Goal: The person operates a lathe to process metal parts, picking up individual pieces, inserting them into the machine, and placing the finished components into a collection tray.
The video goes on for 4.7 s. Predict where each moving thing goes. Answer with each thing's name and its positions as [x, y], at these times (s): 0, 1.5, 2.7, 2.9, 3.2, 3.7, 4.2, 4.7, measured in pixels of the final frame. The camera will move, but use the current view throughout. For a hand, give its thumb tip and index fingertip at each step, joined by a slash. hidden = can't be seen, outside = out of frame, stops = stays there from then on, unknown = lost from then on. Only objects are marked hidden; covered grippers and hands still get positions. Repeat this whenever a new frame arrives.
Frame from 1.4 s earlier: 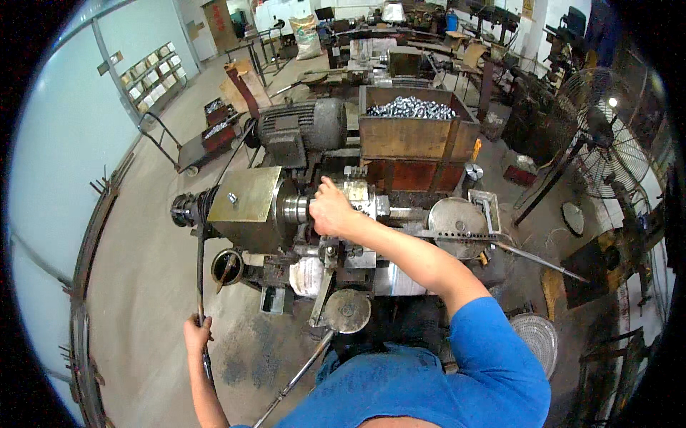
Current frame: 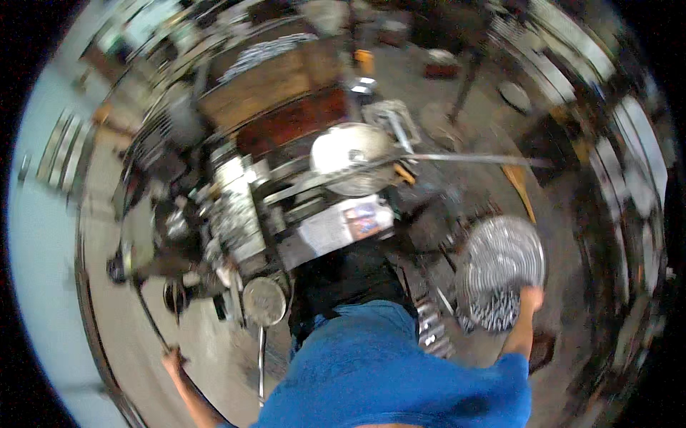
long curved clamp lever: [153, 321] [169, 346] [160, 362] stops
steel feed lever on round disc: [477, 159] hidden [482, 158] [485, 160] [458, 214] [445, 232] [476, 159] [477, 157]
lathe tool carriage: [238, 212] [238, 212] [238, 212] [249, 204] [241, 214] [241, 212] [250, 204] [230, 219]
small shiny metal part: hidden [203, 199] [205, 213] stops
left hand: [176, 347]/[173, 348] [197, 365]/[192, 367] [223, 315]/[218, 310] [224, 329]/[220, 326] [245, 353]/[243, 350] [229, 323]/[223, 319] [234, 303]/[231, 310] [223, 317]/[216, 315]
right hand: [525, 286]/[529, 291] [201, 225]/[205, 216] [447, 161]/[447, 141] [481, 175]/[488, 157] [469, 238]/[477, 225] [451, 256]/[463, 245] [475, 163]/[480, 149] [320, 173]/[308, 151]

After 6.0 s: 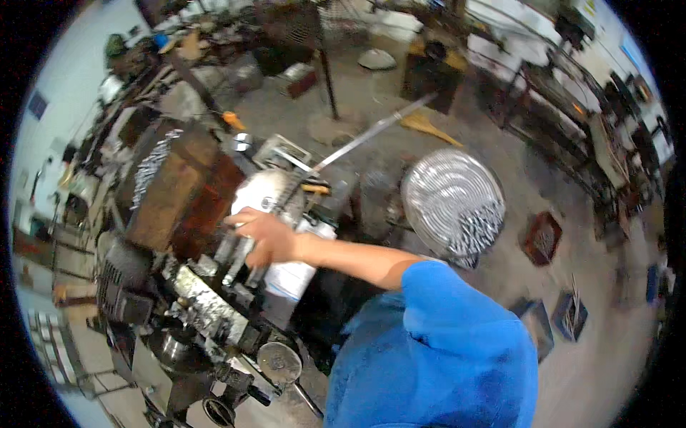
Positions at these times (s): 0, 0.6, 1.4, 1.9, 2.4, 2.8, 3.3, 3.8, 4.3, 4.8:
steel feed lever on round disc: [373, 132] [373, 132] [373, 132] [373, 132] [373, 132] [373, 132] [373, 132] [382, 141] [397, 207] [391, 210]
lathe tool carriage: [206, 307] [206, 307] [206, 307] [206, 307] [206, 307] [206, 307] [206, 307] [230, 285] [224, 296] [221, 302]
small shiny metal part: hidden [469, 222] [253, 332] [227, 349] [187, 317] [184, 315] [190, 318] stops
left hand: outside outside [238, 341]/[258, 331] [227, 369]/[232, 367] outside outside outside [263, 402]/[257, 401] [303, 421]/[300, 422] [281, 409]/[275, 409]
right hand: [249, 255]/[241, 235] [469, 231]/[471, 227] [288, 336]/[261, 339] [248, 349]/[234, 348] [198, 321]/[194, 314] [188, 321]/[188, 313] [214, 279]/[203, 271] [380, 150]/[369, 134] [418, 220]/[418, 201] [412, 219]/[414, 201]

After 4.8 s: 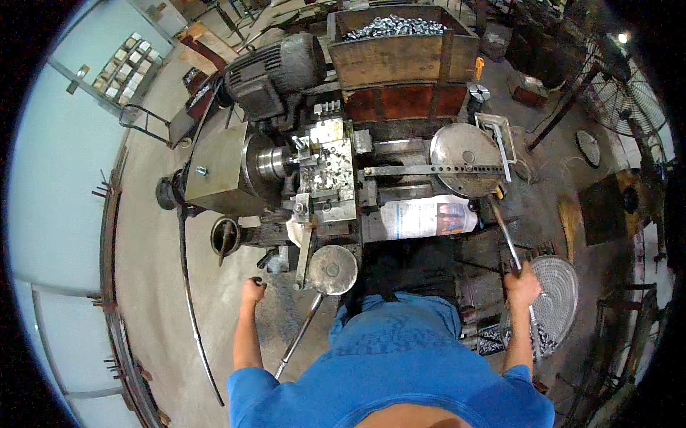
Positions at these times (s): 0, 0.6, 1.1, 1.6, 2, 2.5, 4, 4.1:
long curved clamp lever: [189, 294] [189, 294] [189, 294] [204, 281] [200, 268] [185, 254] [207, 270] [207, 277]
steel feed lever on round disc: [512, 253] [559, 205] stops
small shiny metal part: [292, 160] [292, 160] [292, 160] [281, 159] [359, 11] hidden hidden hidden
small shiny metal part: hidden hidden hidden hidden hidden hidden [430, 180] [392, 175]
left hand: [265, 284]/[260, 279] [279, 260]/[271, 265] [225, 260]/[220, 257] [218, 302]/[209, 305] [216, 290]/[216, 287] [211, 284]/[214, 285] [219, 292]/[208, 289] [220, 294]/[207, 291]
right hand: [514, 275]/[528, 265] [532, 217]/[543, 199] [346, 172]/[341, 151] [295, 178]/[295, 170] [356, 97]/[342, 58] [548, 273]/[554, 266] [468, 212]/[460, 203] [411, 200]/[396, 185]

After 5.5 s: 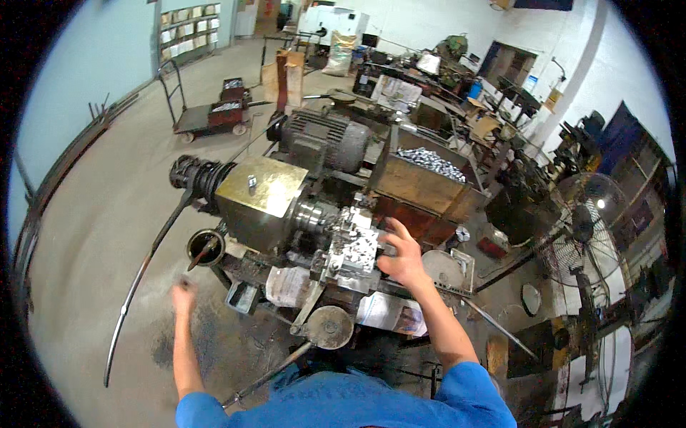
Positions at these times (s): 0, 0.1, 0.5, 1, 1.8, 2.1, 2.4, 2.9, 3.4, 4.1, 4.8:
long curved clamp lever: [140, 273] [140, 273] [140, 273] [140, 273] [140, 273] [140, 273] [140, 273] [148, 265] [175, 263] [177, 232] [172, 259]
steel feed lever on round disc: [502, 328] [502, 328] [506, 333] [463, 357] [480, 348] [498, 328] stops
small shiny metal part: [329, 223] [329, 223] [329, 223] [329, 223] [329, 223] [329, 223] [329, 223] [321, 221] [380, 200] hidden hidden
left hand: [193, 286]/[186, 282] [235, 304]/[227, 296] [227, 296]/[223, 288] [204, 344]/[201, 340] [237, 300]/[228, 290] [233, 302]/[224, 296] [233, 308]/[226, 301] [157, 277]/[142, 271] [182, 289]/[177, 288] [184, 278]/[179, 281] [177, 282]/[174, 283]
right hand: [384, 258]/[382, 241] [415, 275]/[415, 259] [488, 331]/[498, 315] [455, 377]/[470, 369] [482, 354]/[489, 350] [494, 327]/[503, 320] [465, 317]/[479, 301] [324, 238]/[324, 229] [382, 208]/[385, 201] [475, 412]/[480, 412] [445, 427]/outside

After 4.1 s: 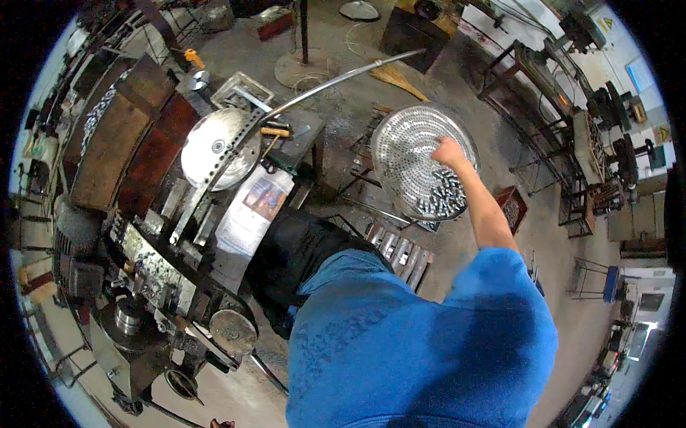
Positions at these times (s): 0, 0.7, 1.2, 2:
long curved clamp lever: [177, 417] [200, 425] [203, 423] outside
small shiny metal part: hidden [434, 172] [177, 215] [135, 298]
left hand: [214, 414]/[218, 416] [218, 422]/[220, 422] [224, 421]/[221, 427] [247, 427]/outside
right hand: [435, 151]/[438, 144] [434, 176]/[438, 174] [213, 226]/[185, 222] [149, 303]/[141, 292]

